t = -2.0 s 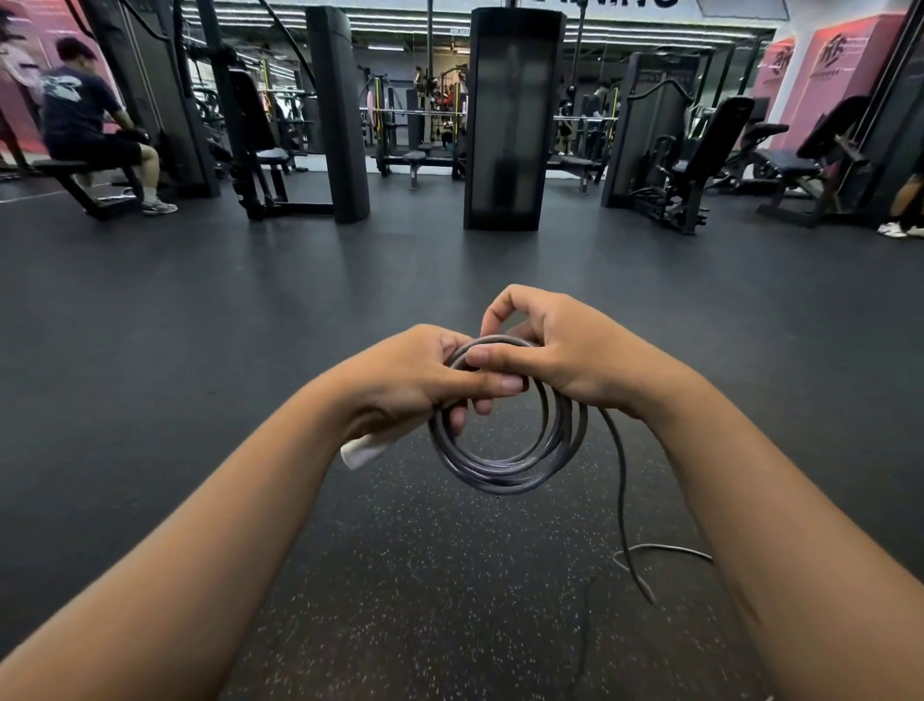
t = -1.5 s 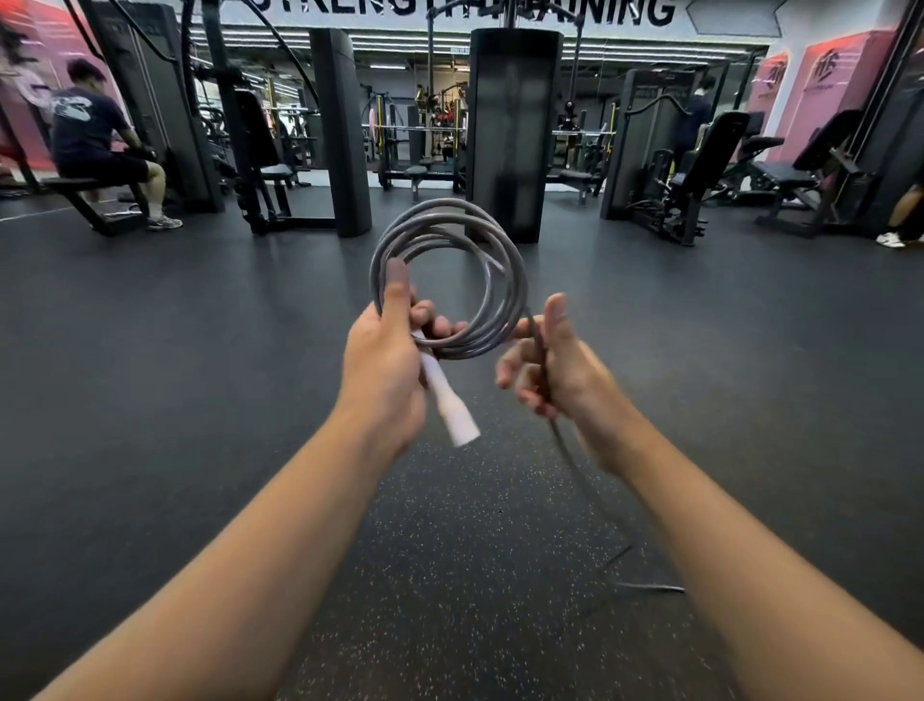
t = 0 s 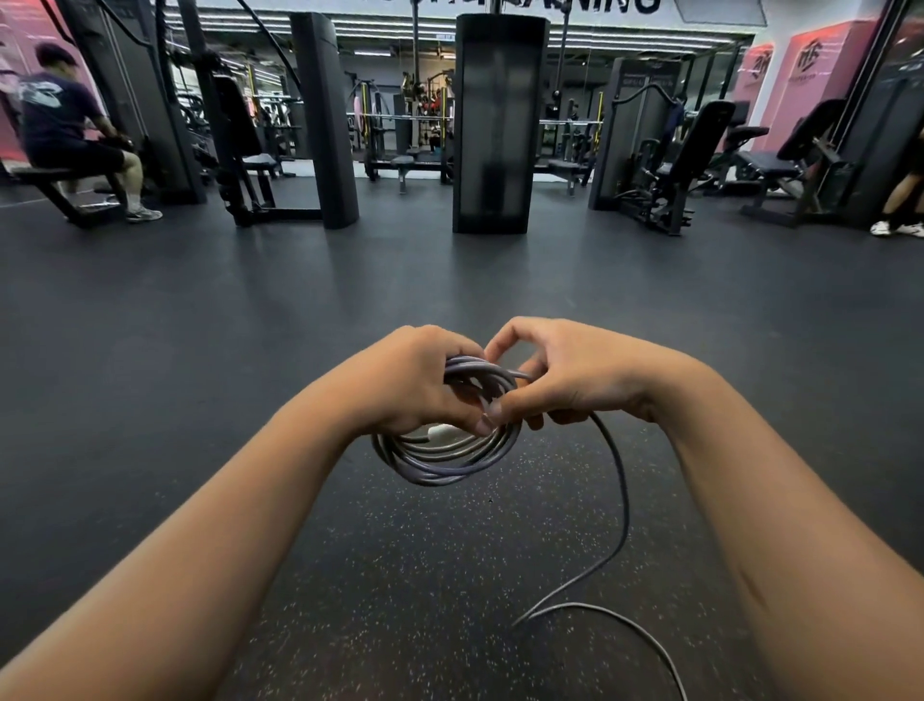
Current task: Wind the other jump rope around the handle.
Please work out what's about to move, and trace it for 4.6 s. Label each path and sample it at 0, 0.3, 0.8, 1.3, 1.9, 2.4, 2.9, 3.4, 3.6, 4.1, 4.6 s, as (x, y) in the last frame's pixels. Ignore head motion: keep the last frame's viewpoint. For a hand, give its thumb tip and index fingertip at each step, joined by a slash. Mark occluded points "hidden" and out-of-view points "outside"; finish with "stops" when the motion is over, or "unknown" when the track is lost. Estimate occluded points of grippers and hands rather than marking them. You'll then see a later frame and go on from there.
gray jump rope with white handle: (448, 422) (460, 344) (485, 327) (494, 417) (443, 288) (453, 302) (451, 406) (451, 419) (467, 424) (495, 360) (466, 357)
left hand: (491, 434)/(491, 393) (468, 308)/(467, 308) (466, 281)/(404, 266) (506, 406)/(494, 398) (406, 251)/(416, 290) (427, 297)/(452, 320) (492, 408)/(493, 369) (500, 427)/(495, 380) (505, 440)/(500, 399) (507, 318)/(490, 325) (440, 292)/(449, 319)
right hand: (484, 392)/(488, 365) (579, 253)/(527, 335) (496, 293)/(488, 306) (451, 351)/(471, 336) (548, 284)/(507, 354) (446, 351)/(453, 366) (488, 431)/(506, 426) (497, 424)/(503, 403) (506, 419)/(504, 375) (516, 304)/(491, 345) (491, 360)/(475, 339)

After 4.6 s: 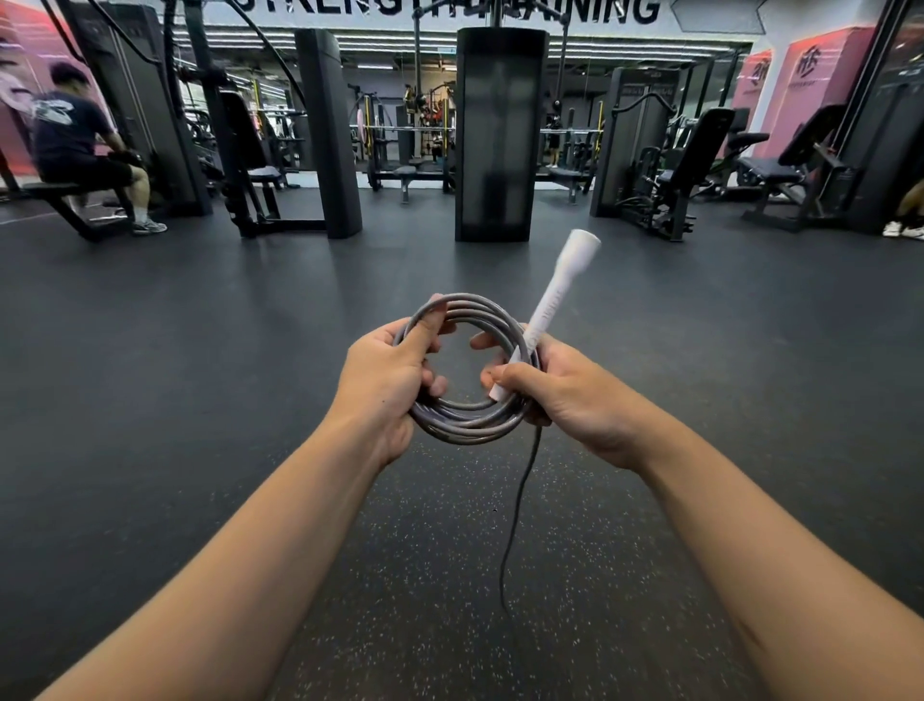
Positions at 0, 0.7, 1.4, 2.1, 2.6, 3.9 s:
gray jump rope with white handle: (468, 369) (496, 403) (507, 445) (456, 313) (475, 341) (500, 356)
left hand: (442, 305)/(451, 332) (488, 353)/(497, 232) (516, 432)/(492, 427) (419, 298)/(463, 329) (475, 328)/(450, 300) (511, 366)/(470, 361)
right hand: (493, 372)/(476, 350) (498, 381)/(496, 383) (476, 380)/(507, 370) (449, 355)/(444, 359) (484, 374)/(485, 387) (511, 338)/(523, 360)

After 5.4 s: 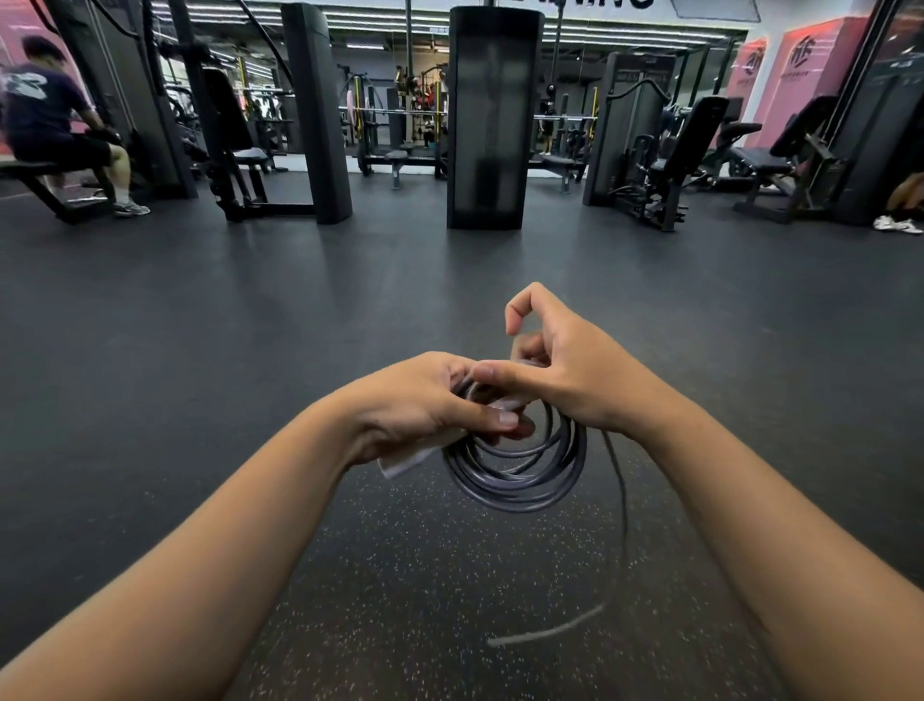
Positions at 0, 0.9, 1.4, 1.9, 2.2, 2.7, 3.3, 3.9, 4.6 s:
gray jump rope with white handle: (514, 441) (471, 296) (468, 324) (477, 420) (480, 405) (491, 359) (507, 389) (515, 455) (498, 345)
left hand: (510, 422)/(523, 409) (433, 287)/(457, 315) (470, 326)/(450, 272) (504, 438)/(499, 390) (499, 398)/(494, 370) (500, 326)/(480, 319) (489, 319)/(431, 183) (506, 437)/(516, 428) (475, 325)/(476, 319)
right hand: (475, 366)/(513, 336) (457, 337)/(441, 362) (478, 368)/(485, 375) (505, 422)/(530, 414) (559, 285)/(546, 341) (490, 349)/(498, 323) (508, 368)/(506, 357) (495, 402)/(501, 363) (565, 303)/(505, 350)

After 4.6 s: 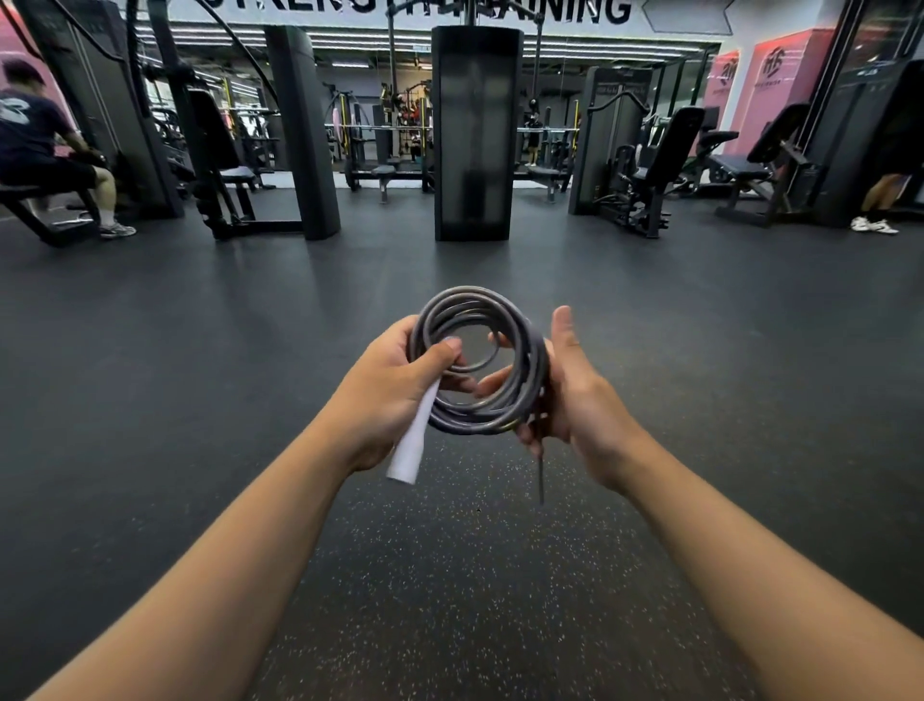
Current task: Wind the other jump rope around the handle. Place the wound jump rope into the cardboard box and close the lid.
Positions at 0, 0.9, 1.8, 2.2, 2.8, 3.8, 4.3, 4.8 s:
gray jump rope with white handle: (478, 361) (477, 371) outside outside outside outside outside outside
left hand: (455, 343)/(456, 336) (460, 367)/(455, 343) outside outside outside outside outside outside
right hand: (540, 319)/(485, 366) (498, 365)/(493, 353) outside outside outside outside outside outside

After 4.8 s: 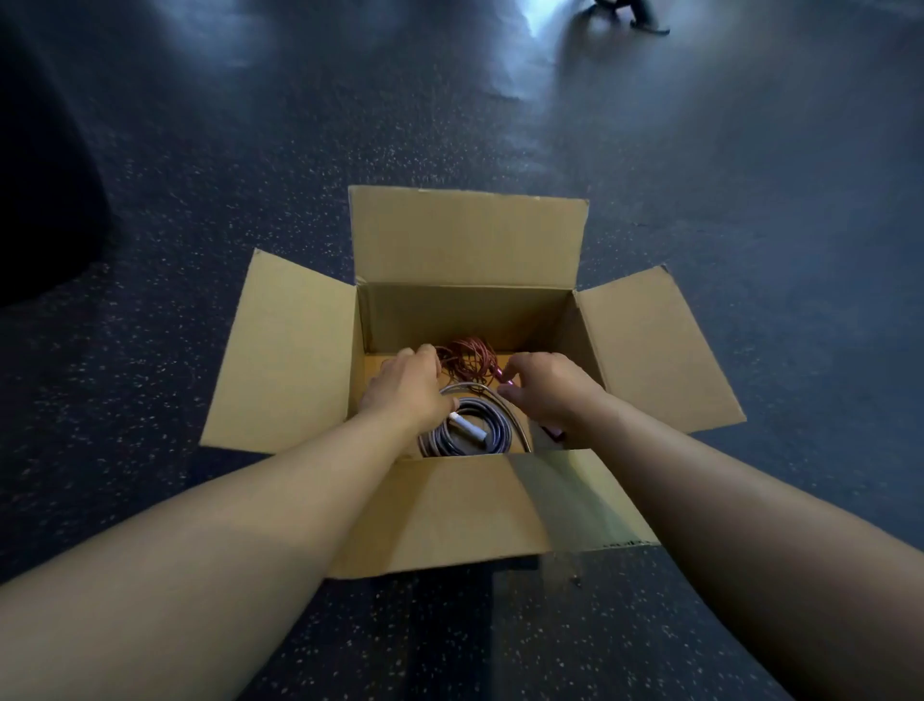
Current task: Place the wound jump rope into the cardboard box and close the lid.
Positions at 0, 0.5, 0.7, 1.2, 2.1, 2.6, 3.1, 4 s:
brown cardboard box: (474, 390) (474, 390) (474, 390) (493, 395) (481, 389) (493, 387) (485, 373) (475, 381)
left hand: (459, 396)/(436, 368) (352, 349)/(309, 311) (315, 375)/(231, 336) (456, 338)/(440, 337) (448, 388)/(424, 332) (471, 254)/(436, 195) (470, 227)/(435, 206) (453, 372)/(451, 332)
right hand: (498, 382)/(508, 374) (561, 355)/(575, 344) (620, 369)/(662, 345) (561, 325)/(581, 325) (521, 388)/(520, 343) (533, 434)/(513, 367) (554, 494)/(527, 429) (495, 371)/(490, 330)

